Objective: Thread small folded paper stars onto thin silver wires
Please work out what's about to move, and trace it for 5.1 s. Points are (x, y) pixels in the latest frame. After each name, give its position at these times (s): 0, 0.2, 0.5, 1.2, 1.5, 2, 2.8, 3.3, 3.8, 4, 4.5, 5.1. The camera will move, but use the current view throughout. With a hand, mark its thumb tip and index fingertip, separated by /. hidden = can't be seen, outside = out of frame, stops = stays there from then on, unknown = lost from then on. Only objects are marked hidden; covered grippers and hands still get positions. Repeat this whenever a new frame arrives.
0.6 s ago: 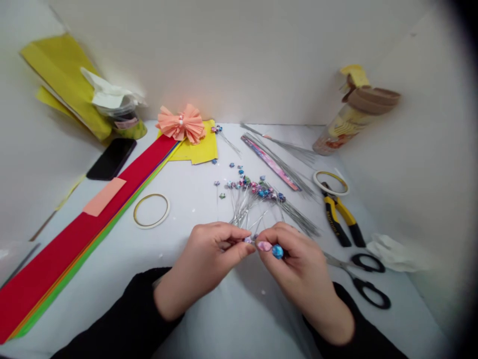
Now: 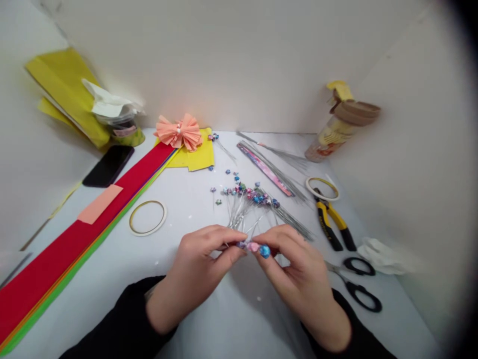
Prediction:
blue and lilac paper stars on silver wires: (263, 251) (270, 256) (275, 270) (279, 274) (276, 275) (276, 248) (270, 252) (253, 209) hidden hidden hidden (277, 204)
pink paper star on silver wire: (253, 247) (260, 254) (263, 265) (268, 267) (266, 267) (266, 246) (259, 249) (244, 211) (246, 202) (246, 198) (248, 187) (270, 201)
left hand: (243, 247)/(250, 242) (246, 252)/(253, 245) (246, 253)/(253, 247) (247, 259)/(250, 227) (249, 257)/(251, 249) (245, 254)/(247, 247) (244, 249)/(248, 246) (230, 222)/(224, 209) (215, 216)/(220, 212) (212, 215)/(218, 211) (231, 231)/(235, 235) (245, 242)/(243, 248)
right hand: (259, 248)/(252, 247) (262, 252)/(256, 255) (258, 255)/(257, 264) (263, 255)/(260, 263) (261, 257)/(259, 267) (256, 247)/(254, 259) (255, 249)/(249, 256) (266, 232)/(263, 232) (280, 155)/(268, 168) (259, 167)/(254, 174) (232, 209)/(240, 218) (254, 220)/(257, 226)

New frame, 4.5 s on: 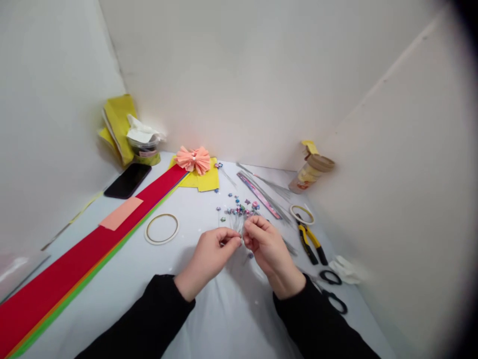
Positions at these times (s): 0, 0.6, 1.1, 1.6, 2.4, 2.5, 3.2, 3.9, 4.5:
blue and lilac paper stars on silver wires: hidden (274, 220) (276, 221) (259, 222) (259, 218) (259, 219) (261, 221) (243, 211) (235, 211)
pink paper star on silver wire: (255, 206) (269, 218) (271, 219) (265, 219) (264, 218) (264, 218) (264, 221) (247, 208) (236, 205)
left hand: (242, 238)/(244, 242) (252, 248)/(249, 254) (257, 257)/(251, 263) (258, 252)/(253, 256) (256, 253)/(252, 257) (257, 254)/(252, 258) (257, 255)/(252, 259) (250, 236)/(243, 240) (243, 237)/(242, 239)
right hand: (246, 221)/(248, 229) (258, 231)/(259, 236) (266, 232)/(258, 237) (258, 233)/(253, 237) (256, 234)/(255, 242) (257, 235)/(256, 243) (260, 234)/(260, 242) (256, 232)/(257, 233) (241, 247)/(242, 253)

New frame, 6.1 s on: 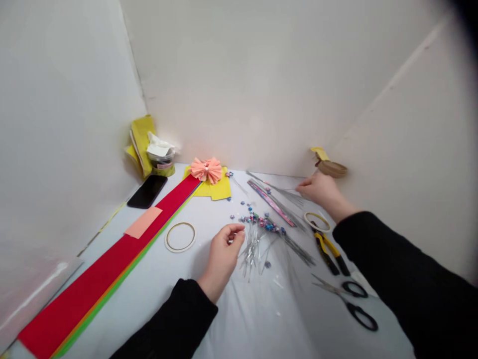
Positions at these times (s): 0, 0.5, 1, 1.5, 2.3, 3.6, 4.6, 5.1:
blue and lilac paper stars on silver wires: hidden (244, 229) (253, 234) (265, 239) (259, 241) (266, 239) (257, 249) (260, 247)
pink paper star on silver wire: hidden (238, 230) (243, 231) (259, 242) (254, 241) (259, 241) (235, 242) (224, 243)
thin white tape roll with yellow core: (180, 236) (180, 236) (180, 236) (180, 236) (180, 236) (180, 236) (180, 236) (183, 227)
left hand: (245, 233)/(245, 228) (257, 240)/(254, 238) (254, 239)/(251, 241) (267, 251)/(265, 244) (252, 238)/(253, 240) (260, 247)/(250, 235) (226, 239)/(224, 240) (195, 235)/(193, 240)
right hand: (293, 182)/(297, 183) (257, 259)/(255, 265) (259, 265)/(259, 272) (265, 256)/(265, 262) (271, 257)/(268, 264) (272, 251)/(270, 255) (267, 259)/(266, 264) (268, 257)/(270, 262)

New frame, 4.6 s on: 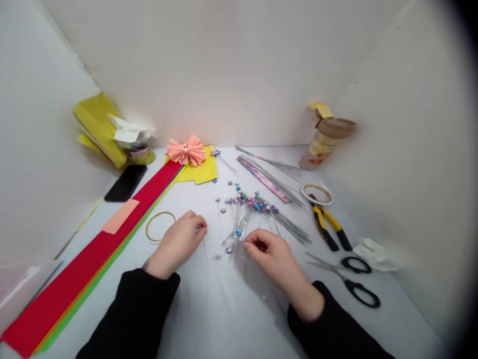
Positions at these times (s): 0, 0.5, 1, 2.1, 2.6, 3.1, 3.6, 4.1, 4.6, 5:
blue and lilac paper stars on silver wires: (238, 235) (240, 238) (262, 245) (251, 238) (249, 242) (249, 253) (248, 249) (255, 242) (243, 235) (225, 263)
pink paper star on silver wire: (214, 230) (204, 231) stops
thin white tape roll with yellow core: (160, 226) (158, 221) (233, 217) (241, 231) (237, 246) (236, 242) (237, 243) (236, 248) (216, 220) (220, 225)
left hand: (204, 227)/(204, 228) (165, 229)/(164, 233) (235, 232)/(235, 218) (232, 245)/(225, 238) (227, 247)/(219, 248) (217, 237)/(224, 231) (217, 237)/(222, 234) (209, 235)/(185, 203) (208, 226)/(214, 232) (227, 244)/(229, 239)
right hand: (247, 245)/(247, 250) (248, 244)/(249, 249) (260, 237)/(262, 243) (254, 249)/(257, 256) (253, 251)/(256, 259) (249, 264)/(253, 270) (251, 261)/(254, 267) (254, 256)/(258, 260) (247, 248)/(250, 255) (251, 240)/(246, 227)

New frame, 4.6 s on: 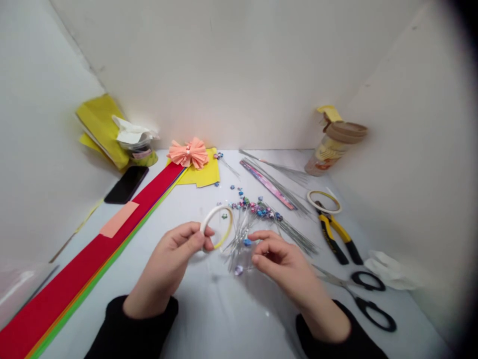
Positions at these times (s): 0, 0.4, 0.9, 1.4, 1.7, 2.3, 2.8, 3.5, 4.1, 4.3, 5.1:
blue and lilac paper stars on silver wires: (246, 245) (227, 278) (227, 278) (227, 278) (227, 278) (227, 278) (227, 278) (227, 278) (229, 270) (229, 261) (237, 252)
thin white tape roll with yellow core: (217, 227) (222, 233) (230, 240) (173, 211) (174, 223) stops
small strip of white tape: hidden hidden (249, 257) (277, 221) (242, 239) (234, 251) (242, 254) (212, 252) (183, 200) (187, 203) (214, 211)
left hand: (209, 234)/(216, 241) (229, 254)/(232, 248) (229, 253)/(237, 253) (188, 224)/(188, 222) (215, 238)/(219, 234) (230, 253)/(234, 260) (232, 254)/(240, 249) (221, 244)/(225, 250) (204, 223)/(183, 201) (210, 227)/(187, 204) (237, 253)/(213, 211)
right hand: (251, 258)/(254, 266) (254, 250)/(250, 236) (263, 256)/(256, 258) (287, 243)/(278, 234) (260, 249)/(247, 245) (258, 250)/(250, 236) (253, 257)/(247, 258) (263, 268)/(250, 269) (252, 271)/(244, 228) (249, 267)/(253, 221) (247, 266)/(272, 222)

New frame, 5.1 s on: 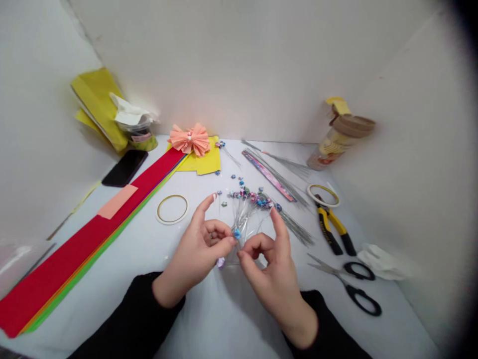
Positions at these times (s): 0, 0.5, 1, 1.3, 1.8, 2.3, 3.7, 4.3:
blue and lilac paper stars on silver wires: (236, 236) (243, 245) (249, 258) (248, 256) (246, 255) (251, 261) (247, 259) (243, 255)
small strip of white tape: (214, 196) (218, 201) (227, 204) (227, 205) (226, 207) (227, 212) (225, 221) (229, 222)
left hand: (236, 237)/(213, 197) (237, 237)/(219, 201) (246, 247)/(225, 204) (247, 248)/(227, 207) (244, 248)/(225, 211) (244, 251)/(226, 217) (242, 247)/(222, 226) (245, 247)/(229, 225)
right hand: (245, 251)/(273, 209) (253, 249)/(251, 241) (248, 241)/(251, 253) (247, 241)/(251, 250) (246, 243)/(254, 228) (248, 246)/(248, 249) (249, 245)/(245, 249) (251, 245)/(247, 252)

